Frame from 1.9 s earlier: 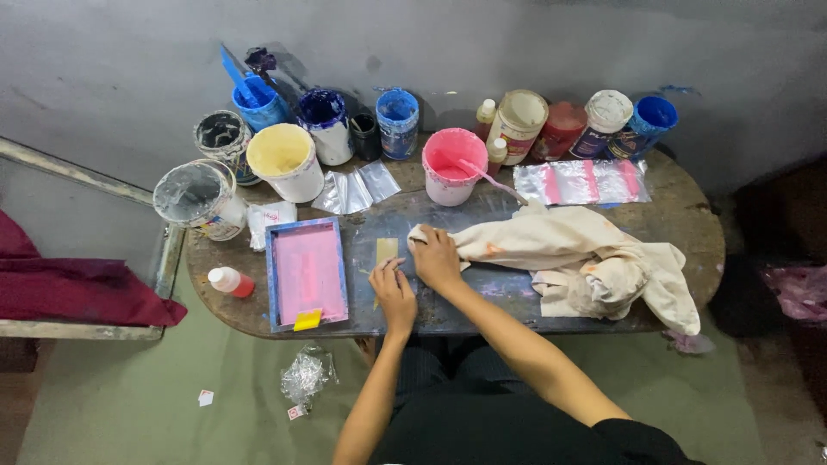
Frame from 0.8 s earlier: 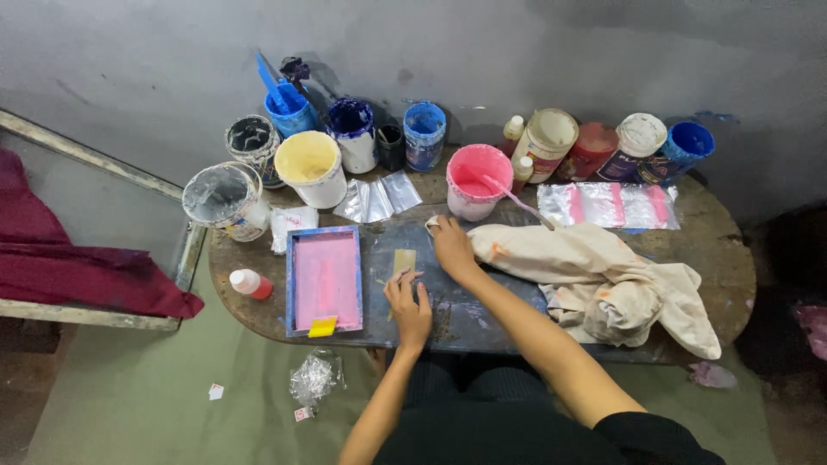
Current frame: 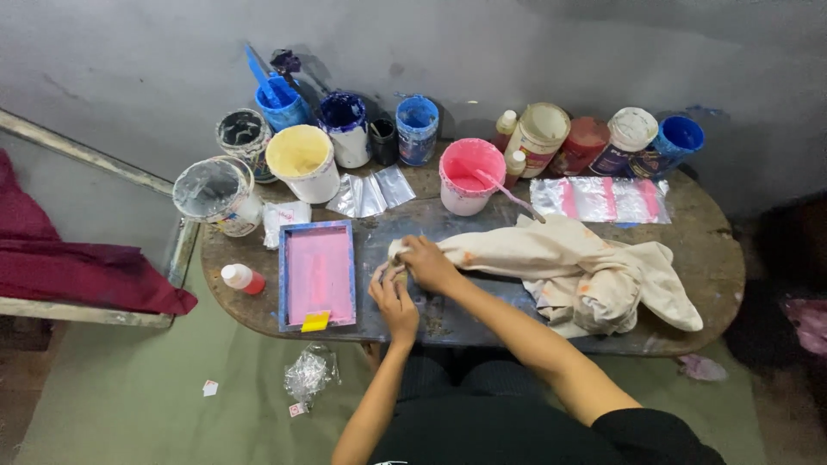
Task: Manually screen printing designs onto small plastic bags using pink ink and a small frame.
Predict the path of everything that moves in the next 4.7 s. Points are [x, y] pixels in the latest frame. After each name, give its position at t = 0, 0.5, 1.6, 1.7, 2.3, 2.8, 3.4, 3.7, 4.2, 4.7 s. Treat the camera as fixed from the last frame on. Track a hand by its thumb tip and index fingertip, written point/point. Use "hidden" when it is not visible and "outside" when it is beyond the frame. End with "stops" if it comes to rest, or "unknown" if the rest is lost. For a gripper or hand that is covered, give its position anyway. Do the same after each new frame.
cream cloth rag: [581, 266] [592, 277] [645, 284] [645, 288] [648, 291] [666, 289] [685, 288] stops
tub of pink ink: [470, 176] [470, 176] [470, 176] [470, 176] [470, 176] [470, 176] [470, 176] [470, 176] [471, 177] [486, 188]
pink-coated stirring stick: [508, 194] [508, 194] [508, 194] [508, 194] [508, 194] [508, 194] [508, 194] [508, 194] [500, 197] [504, 227]
left hand: [396, 281]/[402, 271] [400, 279]/[404, 269] [403, 280]/[405, 272] [404, 280]/[406, 271] [406, 277]/[408, 270] [408, 278]/[407, 271] [409, 279]/[409, 271] [434, 269]/[414, 256] [487, 219]/[441, 187] [495, 218]/[456, 180]
right hand: [403, 262]/[404, 262] [485, 259]/[490, 251] [537, 250]/[538, 247] [531, 251]/[531, 245] [506, 297]/[506, 292] [566, 273]/[565, 276] [576, 277]/[589, 275] [523, 245]/[542, 221] [508, 209]/[504, 206] [517, 250]/[512, 249]

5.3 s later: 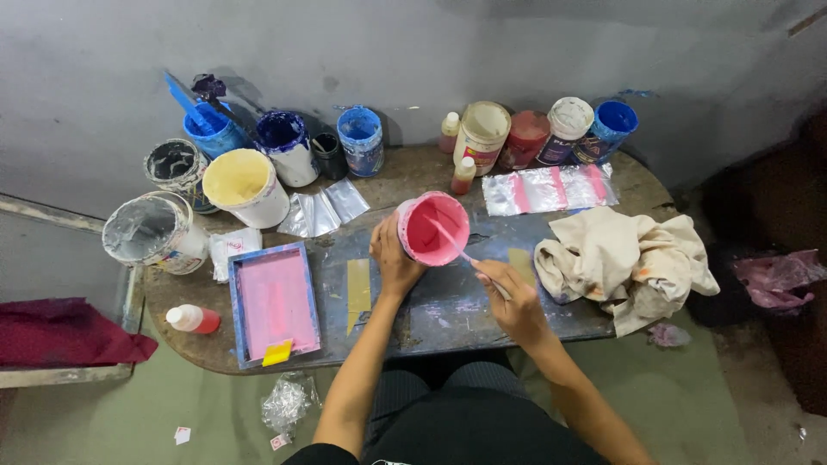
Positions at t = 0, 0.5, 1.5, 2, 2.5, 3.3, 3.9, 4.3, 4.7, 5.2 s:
pink-coated stirring stick: [463, 253] [477, 260] [475, 261] [467, 270] [468, 271] [447, 274] [470, 251] [457, 252] [471, 243] [462, 247]
right hand: [478, 274]/[468, 266] [492, 284]/[483, 278] [481, 282]/[475, 277] [469, 291]/[466, 288] [480, 287]/[475, 286] [461, 300]/[456, 296] [482, 273]/[473, 267] [479, 280]/[467, 273] [492, 269]/[481, 265] [479, 275]/[471, 267]

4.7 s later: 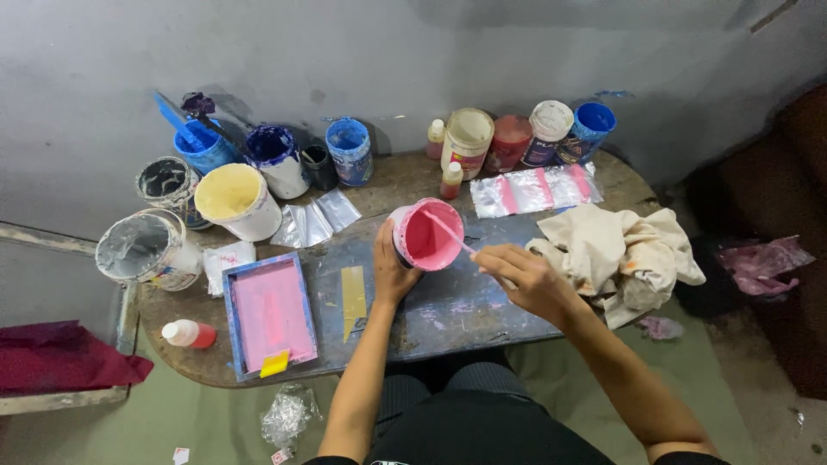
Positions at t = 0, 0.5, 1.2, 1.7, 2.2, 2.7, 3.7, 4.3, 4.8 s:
pink-coated stirring stick: [461, 243] [452, 248] [458, 256] [455, 272] [438, 272] [459, 265] [455, 253] [459, 270] [462, 255]
right hand: [481, 266]/[471, 262] [470, 273]/[461, 266] [477, 284]/[466, 277] [472, 276]/[463, 282] [460, 298]/[451, 295] [477, 286]/[467, 281] [481, 279]/[467, 272] [473, 288]/[462, 288] [477, 274]/[464, 267]

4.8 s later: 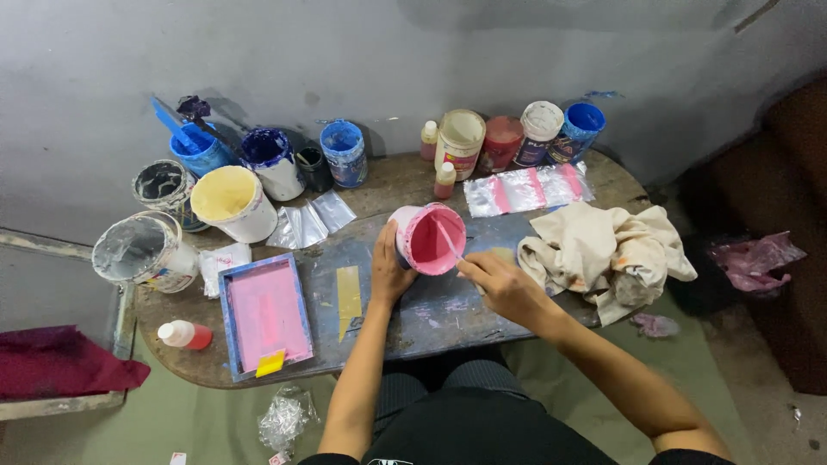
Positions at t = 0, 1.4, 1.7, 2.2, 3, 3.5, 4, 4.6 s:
pink-coated stirring stick: [455, 252] [458, 254] [447, 267] [457, 261] [465, 261] [457, 273] [451, 274] [454, 283]
right hand: [469, 271]/[457, 264] [463, 265]/[459, 266] [458, 277]/[453, 277] [465, 271]/[461, 269] [471, 270]/[469, 268] [469, 281]/[465, 283] [455, 293]/[455, 295] [460, 295]/[461, 297]

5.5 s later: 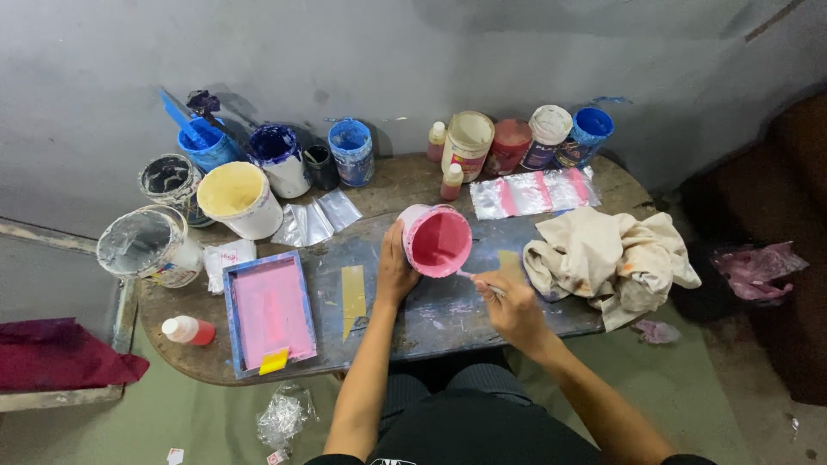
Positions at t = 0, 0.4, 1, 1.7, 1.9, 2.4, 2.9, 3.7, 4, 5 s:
tub of pink ink: [435, 239] [438, 240] [437, 240] [431, 237] [430, 236] [421, 223] [401, 190] [389, 179] stops
pink-coated stirring stick: [464, 274] [472, 262] [459, 281] [471, 266] [468, 265] [456, 250] [417, 175] stops
left hand: [431, 256]/[405, 223] [430, 256]/[406, 222] [429, 259]/[404, 224] [426, 254]/[400, 224] [428, 253]/[399, 224] [425, 250]/[393, 220] [419, 219]/[377, 196] [355, 230]/[344, 220] [346, 227]/[343, 227] [363, 240]/[328, 213]
right hand: [475, 282]/[471, 285] [474, 276]/[474, 279] [464, 288]/[461, 290] [480, 273]/[478, 270] [475, 269]/[470, 271] [461, 274]/[471, 241] [466, 294]/[468, 273] [407, 262]/[406, 259] [378, 241]/[378, 239] [364, 226]/[359, 220]

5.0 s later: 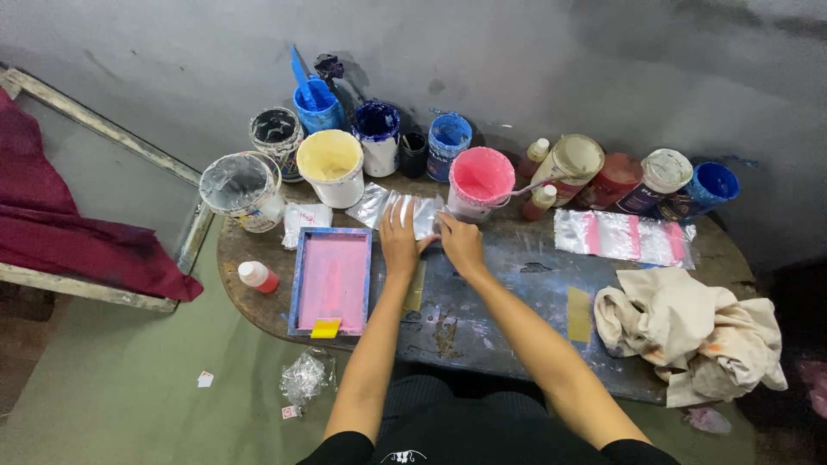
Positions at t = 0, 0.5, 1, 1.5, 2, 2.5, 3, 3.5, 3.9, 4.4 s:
clear plastic bag: [416, 214] [449, 222] [505, 265] [517, 273] [509, 278] stops
clear plastic bag: hidden hidden hidden hidden hidden hidden [501, 275] [505, 266] [429, 215] [404, 205]
left hand: [437, 237]/[413, 201] [409, 216]/[407, 197] [411, 209]/[393, 190] [454, 260]/[437, 256] [442, 265]/[429, 253] [444, 270]/[425, 260] [436, 270]/[425, 255] [433, 259]/[430, 253] [382, 224]/[391, 213] [383, 208]/[384, 199]
right hand: [442, 223]/[438, 216] [488, 254]/[483, 243] [560, 303]/[553, 289] [576, 307]/[568, 294] [568, 304]/[581, 293] [564, 305]/[574, 294] [565, 305]/[573, 294] [570, 297]/[569, 286] [481, 253]/[469, 242] [433, 223]/[425, 213]

